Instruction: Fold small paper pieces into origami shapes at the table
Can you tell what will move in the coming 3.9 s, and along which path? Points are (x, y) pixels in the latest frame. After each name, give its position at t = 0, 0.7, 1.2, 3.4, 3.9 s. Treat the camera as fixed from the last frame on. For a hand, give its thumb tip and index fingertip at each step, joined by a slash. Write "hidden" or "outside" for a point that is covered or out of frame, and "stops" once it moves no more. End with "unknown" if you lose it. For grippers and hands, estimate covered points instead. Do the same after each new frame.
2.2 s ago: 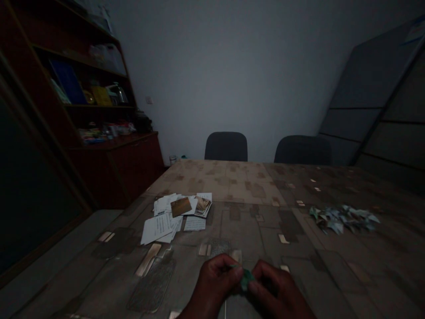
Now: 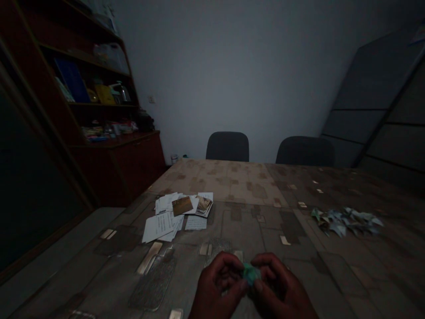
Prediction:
left hand: (252, 282)/(241, 275) (246, 273)/(243, 274) (245, 275)/(245, 282) (249, 274)/(245, 276) (249, 275)/(245, 277)
right hand: (255, 277)/(252, 271) (259, 273)/(251, 267) stops

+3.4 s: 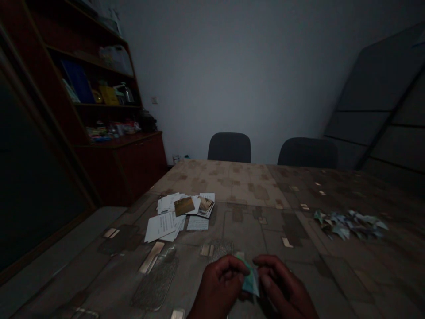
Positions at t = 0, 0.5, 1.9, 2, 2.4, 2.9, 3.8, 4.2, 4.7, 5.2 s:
left hand: (251, 276)/(246, 277) (250, 277)/(247, 279) (250, 278)/(246, 279) (250, 278)/(245, 280) (249, 277)/(245, 279) (251, 277)/(246, 280) (252, 278)/(248, 280) (252, 282)/(248, 282) (252, 282)/(249, 282) (258, 292)/(251, 282)

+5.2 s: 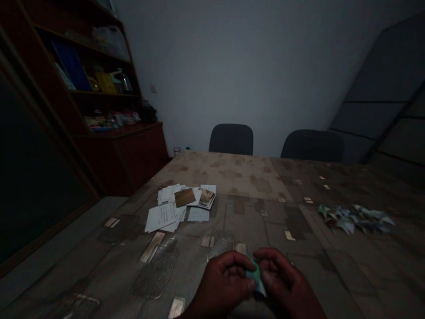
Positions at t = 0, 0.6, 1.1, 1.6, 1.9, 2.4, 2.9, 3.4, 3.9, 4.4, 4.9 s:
small green origami paper: (256, 277) (256, 276) (256, 273) (254, 269) (254, 269) (253, 270) (253, 274) (254, 274) (254, 270) stops
left hand: (259, 284)/(252, 274) (257, 282)/(253, 273) (254, 278)/(250, 269) (252, 273)/(248, 264) (252, 272)/(247, 265) (252, 274)/(250, 264) (254, 294)/(254, 270) (252, 280)/(252, 269) (248, 282)/(253, 273) (249, 273)/(253, 267) (253, 293)/(253, 277)
right hand: (265, 270)/(255, 261) (265, 271)/(255, 259) (266, 266)/(255, 260) (265, 273)/(260, 286) (265, 273)/(260, 286) (263, 270)/(261, 288) (265, 276)/(259, 287) (263, 280)/(257, 287) (260, 277)/(259, 285) (256, 271)/(260, 285) (258, 271)/(260, 285)

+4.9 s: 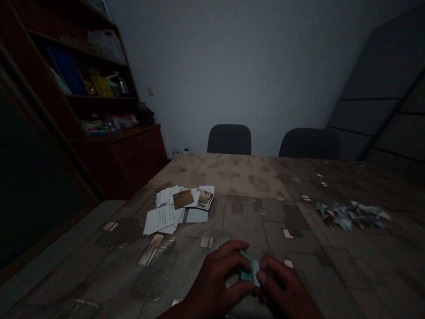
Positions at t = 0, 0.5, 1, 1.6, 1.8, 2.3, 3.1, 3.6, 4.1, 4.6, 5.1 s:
left hand: (252, 292)/(252, 276) (249, 279)/(253, 277) (249, 285)/(252, 280) (246, 281)/(249, 279) (245, 281)/(248, 274) (249, 288)/(253, 270) (249, 282)/(252, 269) (245, 273)/(250, 272) (248, 275)/(248, 280) (248, 279)/(249, 282) (241, 281)/(248, 283)
right hand: (256, 269)/(259, 284) (261, 280)/(255, 286) (260, 277)/(253, 284) (257, 287)/(250, 283) (258, 287)/(251, 284) (260, 286)/(248, 281) (259, 283)/(252, 284) (258, 283)/(250, 281) (254, 279)/(257, 287) (250, 278)/(259, 287) (253, 278)/(255, 275)

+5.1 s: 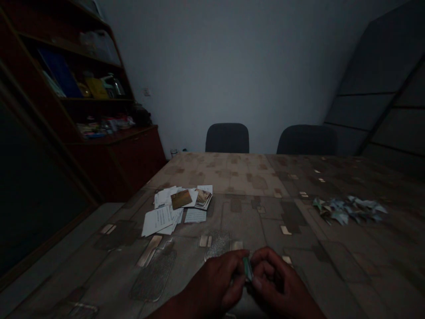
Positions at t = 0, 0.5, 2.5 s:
small green origami paper: (248, 269) (249, 268) (253, 279)
left hand: (240, 278)/(246, 280) (239, 276)/(242, 281) (254, 268)/(253, 281)
right hand: (251, 275)/(253, 272) (249, 273)/(251, 264) (261, 279)/(248, 269)

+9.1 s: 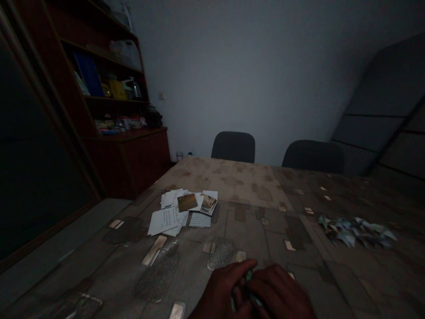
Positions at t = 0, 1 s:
right hand: (256, 292)/(247, 291) (256, 295)/(255, 298)

